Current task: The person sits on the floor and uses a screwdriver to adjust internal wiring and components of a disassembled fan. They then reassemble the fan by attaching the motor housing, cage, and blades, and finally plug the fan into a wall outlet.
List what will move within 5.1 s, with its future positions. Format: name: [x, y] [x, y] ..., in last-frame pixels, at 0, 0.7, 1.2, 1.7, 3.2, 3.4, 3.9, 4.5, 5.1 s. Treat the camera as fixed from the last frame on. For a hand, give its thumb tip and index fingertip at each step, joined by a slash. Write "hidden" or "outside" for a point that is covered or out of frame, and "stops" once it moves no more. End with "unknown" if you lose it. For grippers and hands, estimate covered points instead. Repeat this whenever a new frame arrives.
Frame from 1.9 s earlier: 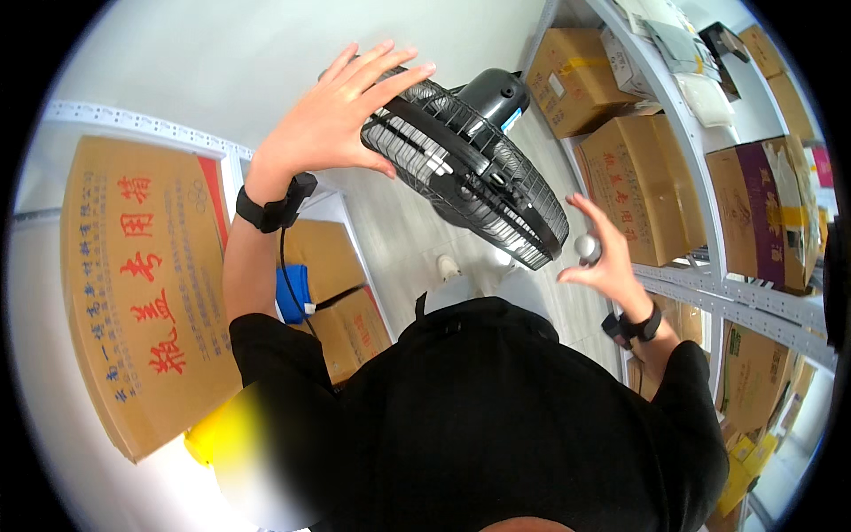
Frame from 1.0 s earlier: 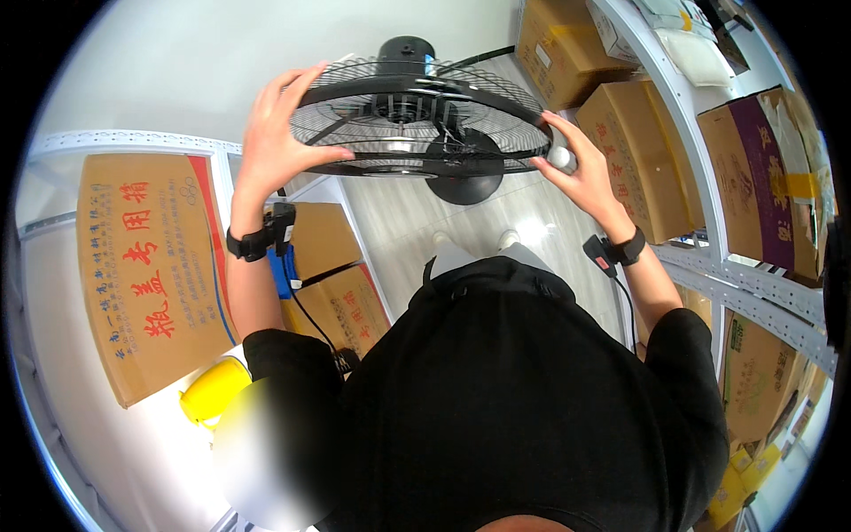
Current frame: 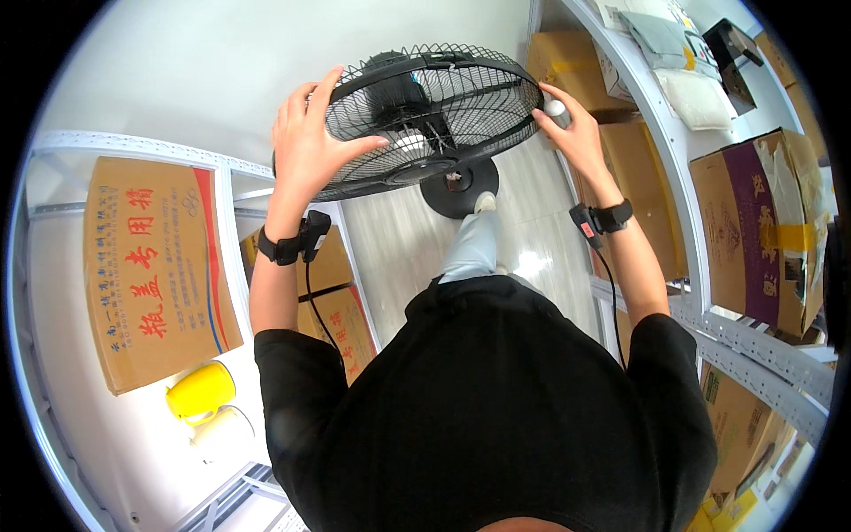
black pedestal fan: [410, 114] [398, 91] [401, 77] [433, 75] [410, 74] stops
round black wire front grille: [416, 140] [410, 119] [400, 115] [423, 115] [403, 116] stops
gray-handled screwdriver: [557, 113] [636, 97] [550, 104] [521, 100] [524, 95] stops
left hand: [380, 141]/[341, 69] [367, 141]/[340, 63] [455, 110]/[442, 61] [439, 89]/[434, 68] [444, 88]/[432, 69] stops
right hand: [538, 114]/[543, 86] [700, 119]/[676, 100] [608, 102]/[584, 95] [570, 94]/[558, 93] [566, 92]/[559, 89] [575, 83]/[565, 79] [569, 97]/[562, 89] [571, 93]/[562, 82] [579, 95]/[568, 83]

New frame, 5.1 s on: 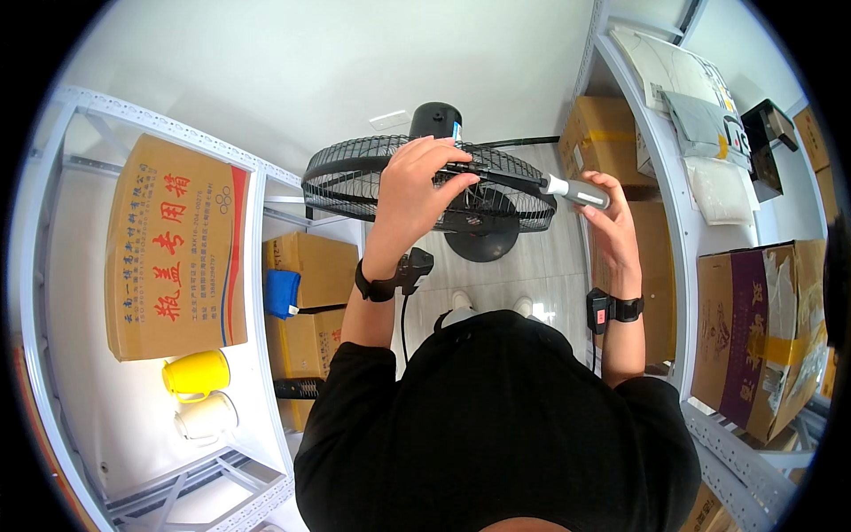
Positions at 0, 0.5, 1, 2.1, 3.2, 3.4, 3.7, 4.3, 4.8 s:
gray-handled screwdriver: [549, 185] [549, 187] [546, 197] [543, 197] [541, 201] stops
left hand: [473, 178]/[465, 156] [514, 192]/[526, 174] [509, 203]/[510, 199] [505, 205]/[508, 200] [503, 206]/[507, 201] [505, 205]/[508, 199] [501, 210]/[506, 204] stops
right hand: [596, 194]/[589, 179] [584, 207]/[591, 184] [593, 212]/[592, 190] [582, 209]/[578, 192] [585, 211]/[575, 196] [581, 213]/[570, 204] [583, 213]/[573, 200] [577, 216]/[573, 199] [579, 219]/[571, 204]

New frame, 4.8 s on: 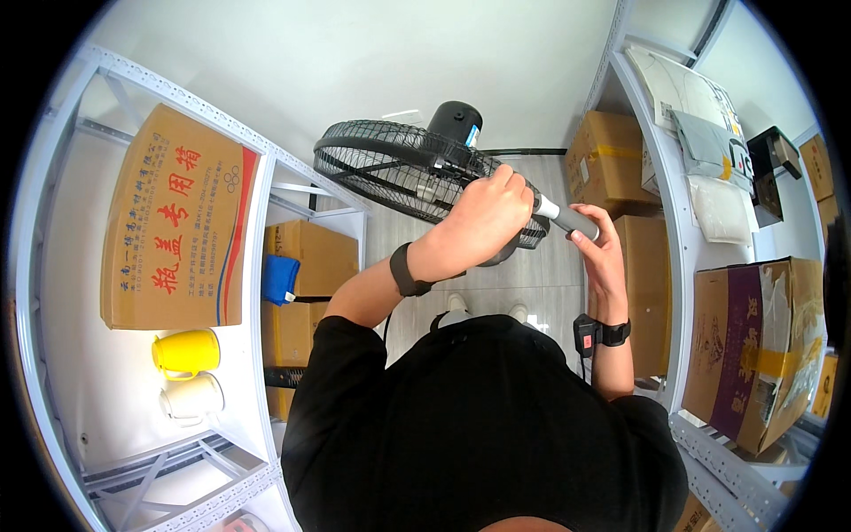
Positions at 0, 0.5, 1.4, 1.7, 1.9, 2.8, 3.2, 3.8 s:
right hand: [583, 222]/[576, 208] [573, 231]/[574, 210] [572, 228]/[565, 213] [571, 230]/[572, 208] [575, 219]/[560, 215] [559, 239]/[572, 216] stops

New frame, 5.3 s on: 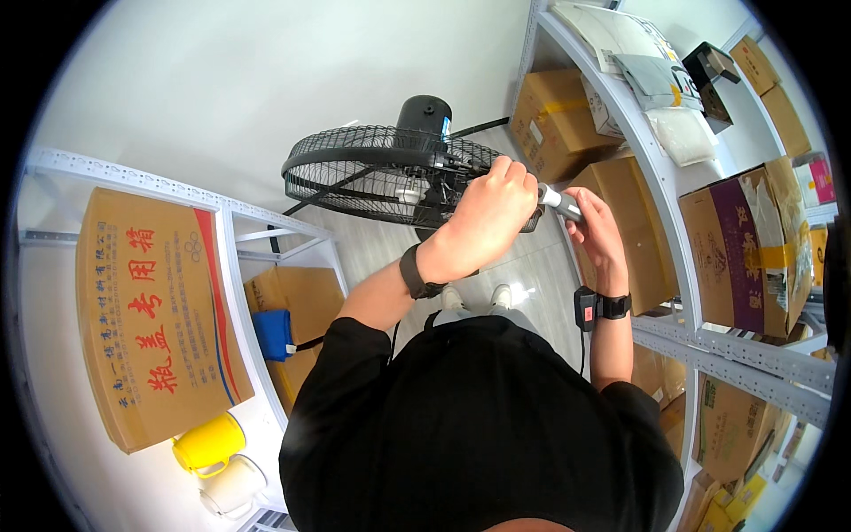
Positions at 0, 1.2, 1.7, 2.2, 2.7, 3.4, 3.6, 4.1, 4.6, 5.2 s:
black pedestal fan: [423, 150] [432, 158] [436, 156] [436, 156] [434, 156] [432, 170] [426, 160] [419, 164] stops
round black wire front grille: [406, 192] [424, 199] [428, 197] [428, 197] [422, 197] [412, 213] [412, 199] [416, 226] [427, 271] [375, 359]
gray-handled screwdriver: [548, 196] [641, 192] [673, 192] stops
left hand: [510, 199]/[515, 190] [534, 193]/[553, 160] [519, 208]/[536, 192] [273, 203]/[269, 190] [271, 172]/[289, 162] [304, 175]/[322, 170] [300, 172]/[315, 164] [310, 197]/[322, 193] [320, 276]/[330, 272] [317, 395]/[323, 389]
right hand: [578, 196]/[565, 193] [644, 215]/[626, 209] [662, 187]/[663, 202] [668, 197]/[667, 207] [567, 205]/[552, 197] [554, 234]/[538, 222] [559, 226]/[541, 218] [555, 237]/[538, 235] [546, 229]/[526, 231] [413, 207]/[412, 215]

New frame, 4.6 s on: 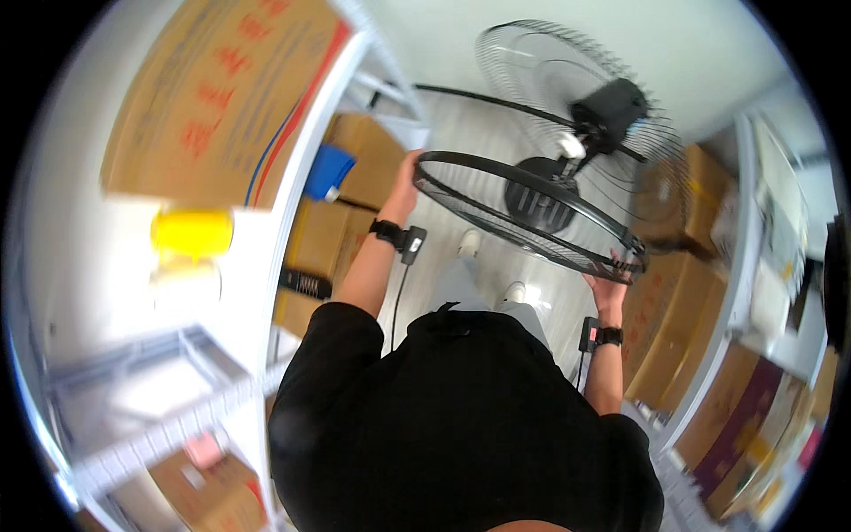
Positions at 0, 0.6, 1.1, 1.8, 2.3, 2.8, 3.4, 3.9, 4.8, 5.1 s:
round black wire front grille: [527, 218] [438, 237] [433, 227] [402, 189] [352, 162] [354, 171] [356, 129] stops
white plastic fan nut: [572, 146] [572, 146] [572, 146] [572, 146] [572, 146] [572, 146] [572, 146] [553, 136] [559, 144] [570, 150]
left hand: [412, 152]/[423, 156] [333, 259]/[343, 257] [358, 284]/[344, 255] [347, 242]/[336, 227] [328, 235]/[317, 230] [337, 226]/[336, 220] [338, 224]/[328, 217] [470, 57]/[444, 10] [504, 54]/[520, 39] [507, 62]/[523, 44]
right hand: [629, 262]/[610, 250] [540, 155]/[529, 160] [523, 140]/[507, 149] [478, 155]/[480, 136] [415, 119]/[424, 112] [480, 170]/[483, 170] [581, 242]/[579, 238] [542, 150]/[574, 149] [562, 154]/[576, 161] [573, 159]/[592, 166]

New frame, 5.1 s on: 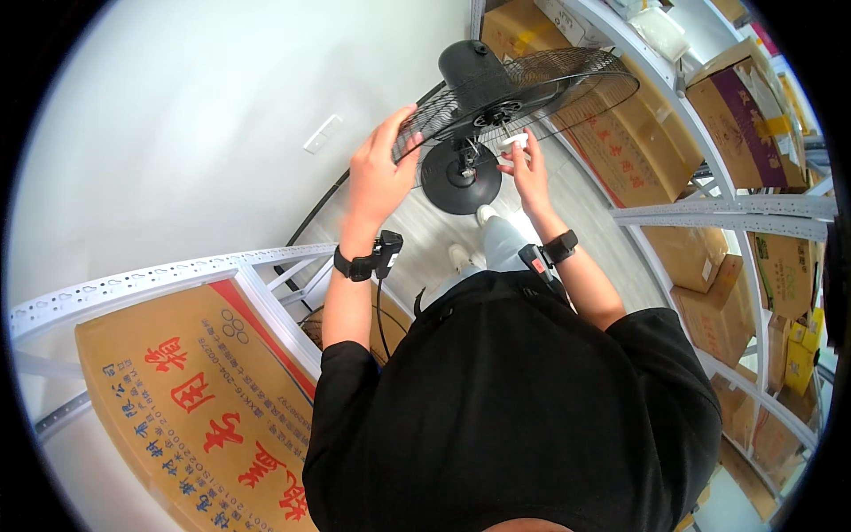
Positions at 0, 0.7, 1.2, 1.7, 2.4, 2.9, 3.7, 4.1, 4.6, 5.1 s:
black pedestal fan: [489, 106] [509, 74] stops
white plastic fan nut: [515, 141] [545, 95] stops
left hand: [416, 139]/[412, 108] [496, 118]/[487, 74] [483, 119]/[473, 80] [473, 121]/[458, 83] [489, 106]/[477, 67] stops
right hand: [515, 142]/[524, 127] [556, 89]/[553, 91] [541, 96]/[545, 91] [538, 102]/[540, 96] [539, 107]/[550, 92] [538, 105]/[545, 94] stops

